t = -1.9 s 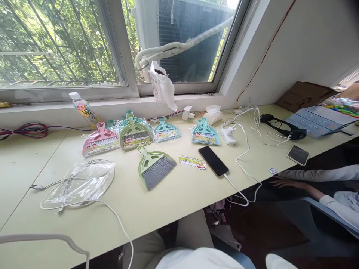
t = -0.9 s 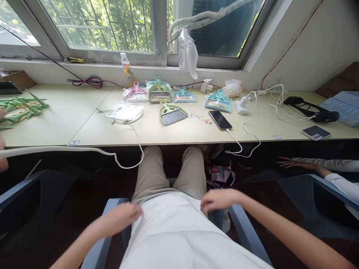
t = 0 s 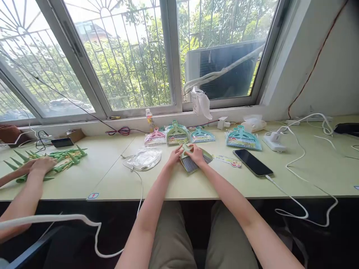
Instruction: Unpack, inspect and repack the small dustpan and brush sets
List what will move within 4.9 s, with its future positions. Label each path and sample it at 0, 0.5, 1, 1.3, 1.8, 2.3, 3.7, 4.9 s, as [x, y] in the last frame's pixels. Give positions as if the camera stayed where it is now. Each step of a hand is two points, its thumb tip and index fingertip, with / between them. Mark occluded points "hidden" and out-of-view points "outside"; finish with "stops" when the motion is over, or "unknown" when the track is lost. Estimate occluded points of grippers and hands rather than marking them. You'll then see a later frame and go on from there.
green dustpan: [196, 158] [194, 159] [180, 150] [183, 156] [185, 155] [186, 156] [198, 158] [190, 153]
green brush with grey bristles: [192, 158] [191, 159] [208, 146] [214, 154] [218, 156] [205, 150] [200, 158] [191, 151]
left hand: [185, 150]/[183, 145] [186, 147]/[179, 141] [172, 145]/[169, 141] [171, 149]/[171, 145] [172, 151]/[172, 150] [176, 151]/[178, 153] [183, 152]/[188, 150] [186, 152]/[185, 147]
right hand: [187, 152]/[189, 148] [187, 152]/[190, 150] [203, 138]/[204, 141] [208, 145]/[209, 146] [209, 150]/[213, 149] [204, 144]/[206, 144] [189, 154]/[191, 153] [209, 143]/[207, 140]

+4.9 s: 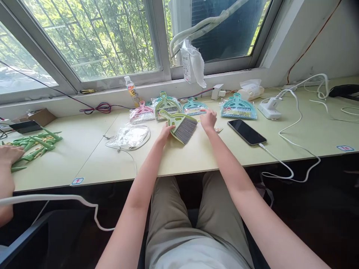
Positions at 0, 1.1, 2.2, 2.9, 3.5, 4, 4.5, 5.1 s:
green dustpan: [181, 127] [173, 117] [177, 121] [174, 116] [175, 115] [180, 112] [178, 115] [174, 120]
green brush with grey bristles: [181, 126] [175, 116] [178, 121] [175, 116] [175, 114] [180, 111] [178, 115] [175, 119]
colourful paper label: [216, 129] [192, 134] hidden [182, 120] [178, 114] [186, 107] [184, 113] [179, 117]
clear plastic bag: [128, 137] [128, 137] [128, 137] [128, 137] [128, 137] [141, 117] [145, 116] [144, 119]
left hand: [176, 127]/[175, 122] [174, 126]/[170, 115] [179, 126]/[176, 118] [176, 127]/[172, 116] [161, 117]/[163, 115] [151, 124]/[157, 120] [155, 125]/[157, 120] [154, 126]/[153, 125]
right hand: [201, 115]/[199, 112] [195, 126]/[196, 125] unknown

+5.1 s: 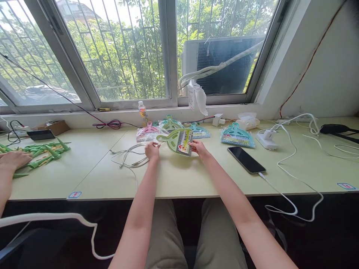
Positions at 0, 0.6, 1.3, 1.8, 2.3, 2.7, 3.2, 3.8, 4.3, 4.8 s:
green dustpan: [178, 141] [181, 140] [175, 142] [174, 146] [176, 145] [174, 142] [179, 138] [184, 134] [182, 136] [179, 139]
green brush with grey bristles: [179, 140] [182, 139] [176, 141] [175, 145] [177, 145] [175, 142] [180, 137] [185, 134] [182, 135] [180, 138]
colourful paper label: [185, 142] [188, 140] [181, 143] [180, 145] [183, 145] [181, 143] [185, 139] [190, 136] [188, 138] [185, 140]
clear plastic bag: [150, 138] [151, 135] [150, 142] [141, 154] [137, 155] [148, 138] [149, 135] [146, 134] [145, 147] [151, 144]
left hand: [159, 145]/[158, 145] [154, 142]/[154, 140] [158, 140]/[159, 139] [154, 144]/[154, 137] [156, 146]/[152, 143] [155, 144]/[161, 136] [154, 140]/[156, 131] [152, 142]/[156, 131] [158, 149]/[163, 148] unknown
right hand: [187, 144]/[187, 142] [190, 143]/[190, 140] [184, 144]/[184, 142] [183, 147]/[182, 143] [185, 147]/[185, 144] [183, 145]/[183, 142] [185, 140]/[187, 139] [190, 137]/[192, 136] [190, 139]/[191, 138] [188, 140]/[188, 137]

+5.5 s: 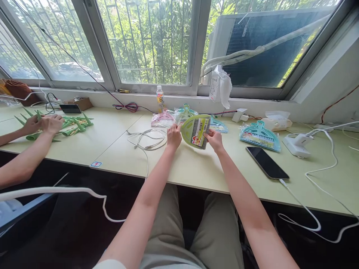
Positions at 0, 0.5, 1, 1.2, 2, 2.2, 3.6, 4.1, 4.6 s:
green dustpan: [194, 131] [195, 134] [196, 124] [199, 124] [199, 123] [199, 124] [195, 133] hidden hidden
green brush with grey bristles: [195, 130] [195, 133] [197, 124] [199, 123] [199, 123] [199, 123] [196, 133] hidden hidden
colourful paper label: [200, 132] [199, 133] [201, 127] [204, 130] [204, 131] [203, 132] [223, 155] [208, 139] [197, 134]
clear plastic bag: [175, 126] [183, 125] [192, 116] [197, 120] [200, 121] [200, 122] [192, 133] hidden hidden
left hand: [176, 132]/[182, 124] [188, 132]/[192, 124] [185, 121]/[184, 117] [197, 130]/[199, 129] [198, 129]/[196, 126] [199, 131]/[197, 129] [215, 151]/[214, 135] [204, 139]/[207, 137] [195, 132]/[195, 138]

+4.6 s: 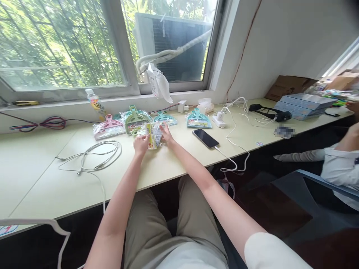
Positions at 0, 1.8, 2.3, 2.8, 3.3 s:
colourful paper label: [151, 136] [160, 144] [166, 141] [160, 144] [161, 143]

